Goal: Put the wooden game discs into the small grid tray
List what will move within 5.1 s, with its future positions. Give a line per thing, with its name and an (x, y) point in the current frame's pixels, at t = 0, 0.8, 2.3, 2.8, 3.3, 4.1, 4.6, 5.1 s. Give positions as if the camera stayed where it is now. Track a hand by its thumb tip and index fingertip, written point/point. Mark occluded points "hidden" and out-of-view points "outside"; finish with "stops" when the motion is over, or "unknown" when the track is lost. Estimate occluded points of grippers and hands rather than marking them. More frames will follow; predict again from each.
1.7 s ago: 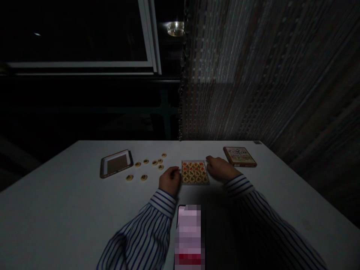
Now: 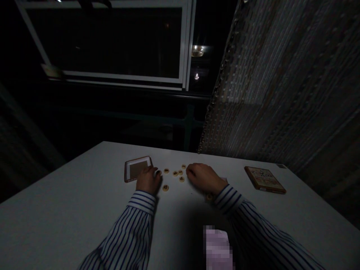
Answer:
round wooden game disc: (159, 173) (159, 173) (159, 170) (163, 168) (167, 170) (172, 173) (178, 176) (184, 177)
left hand: (160, 172)/(158, 169) (159, 174)/(158, 171) (161, 172)/(159, 168) (165, 171)/(163, 166) (168, 173)/(167, 168) (173, 176)/(172, 169) (180, 179)/(178, 172) (186, 182)/(185, 175)
right hand: (189, 172)/(189, 174) (174, 181)/(171, 179) (173, 184)/(170, 182) (174, 184)/(171, 182) (175, 182)/(173, 183) (182, 170)/(179, 168) (195, 174)/(190, 171) (203, 178)/(198, 174)

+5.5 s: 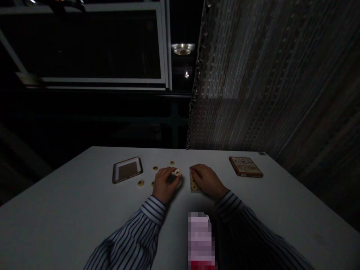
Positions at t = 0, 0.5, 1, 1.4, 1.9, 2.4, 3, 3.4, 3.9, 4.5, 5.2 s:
round wooden game disc: (177, 173) (185, 168) (188, 173) (188, 173) (191, 174) stops
left hand: (179, 176)/(178, 171) (189, 171)/(186, 166) (192, 175)/(189, 170) (191, 176)/(187, 169) (194, 178)/(190, 174) (195, 178)/(191, 173) (193, 177)/(191, 173) stops
right hand: (193, 171)/(189, 169) (199, 170)/(195, 167) (201, 165)/(197, 162) (201, 166)/(196, 164) (195, 172)/(191, 173) (196, 172)/(191, 173) (197, 172)/(192, 171) (197, 173)/(192, 172) (197, 175)/(191, 172) stops

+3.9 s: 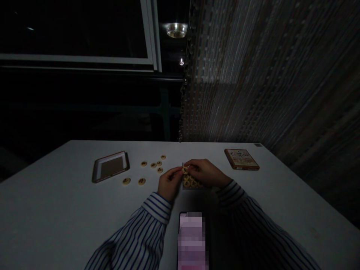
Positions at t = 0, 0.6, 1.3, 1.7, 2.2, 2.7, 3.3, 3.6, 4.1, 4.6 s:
round wooden game disc: (185, 170) (185, 170) (185, 170) (184, 169) (186, 171) (195, 165) (200, 160) (204, 163) (204, 166) (205, 167)
right hand: (189, 170)/(183, 167) (190, 170)/(183, 168) (189, 172)/(183, 167) (187, 173)/(182, 167) (187, 174)/(184, 168) (197, 168)/(192, 162) (202, 163)/(198, 158) (205, 166)/(202, 164) (206, 169)/(203, 167) (205, 170)/(203, 168)

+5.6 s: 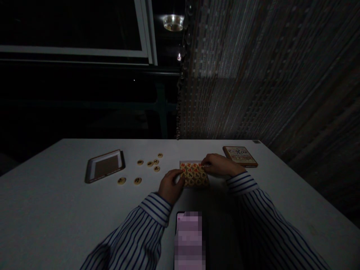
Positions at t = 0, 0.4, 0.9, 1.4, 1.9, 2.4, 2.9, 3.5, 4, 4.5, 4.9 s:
left hand: (183, 177)/(183, 172) (183, 177)/(183, 172) (183, 177)/(183, 172) (183, 178)/(184, 172) (183, 178)/(183, 172) (183, 177)/(184, 172) (183, 177)/(183, 172) (183, 177)/(183, 172) (177, 175)/(179, 175) (171, 171)/(172, 171) (162, 167)/(161, 166)
right hand: (205, 168)/(202, 166) (204, 168)/(201, 166) (205, 169)/(201, 168) (206, 170)/(201, 169) (205, 170)/(201, 168) (206, 170)/(201, 167) (206, 170)/(201, 167) (206, 162)/(202, 161) (200, 162)/(198, 162) (193, 159)/(189, 158) (177, 165)/(174, 163)

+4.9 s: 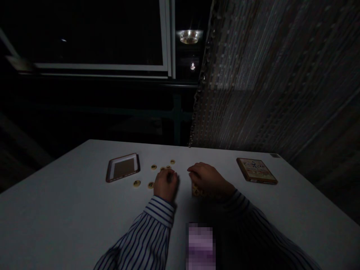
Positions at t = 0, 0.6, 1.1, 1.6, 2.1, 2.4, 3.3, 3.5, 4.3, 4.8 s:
round wooden game disc: (170, 175) (170, 175) (170, 175) (174, 172) (180, 173) (186, 175) (192, 178) stops
left hand: (175, 174)/(174, 173) (170, 178)/(169, 172) (171, 177)/(168, 173) (174, 174)/(172, 168) (182, 175)/(179, 169) (187, 179)/(184, 172) (193, 181)/(190, 175) (193, 180)/(190, 175) (191, 177)/(190, 174) (190, 177)/(192, 175)
right hand: (191, 174)/(187, 172) (188, 183)/(184, 177) (189, 183)/(184, 176) (192, 179)/(188, 173) (194, 175)/(190, 171) (193, 174)/(191, 172) (194, 176)/(191, 175) (196, 175)/(192, 174) (194, 179)/(189, 173) (195, 180)/(191, 175)

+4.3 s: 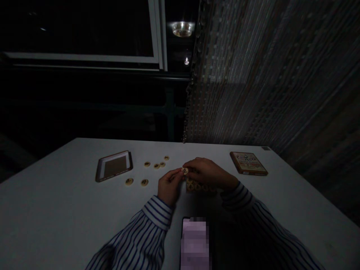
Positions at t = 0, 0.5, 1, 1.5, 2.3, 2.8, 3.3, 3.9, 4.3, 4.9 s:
round wooden game disc: (185, 171) (187, 170) (194, 166) (202, 166) (203, 169) stops
left hand: (185, 172)/(184, 169) (184, 172)/(185, 170) (185, 174)/(186, 173) (187, 180)/(188, 175) (187, 180)/(188, 176) stops
right hand: (188, 174)/(182, 168) (189, 175)/(185, 170) (197, 170)/(193, 164) (205, 170)/(201, 166) (206, 174)/(203, 171) (207, 175)/(204, 173) stops

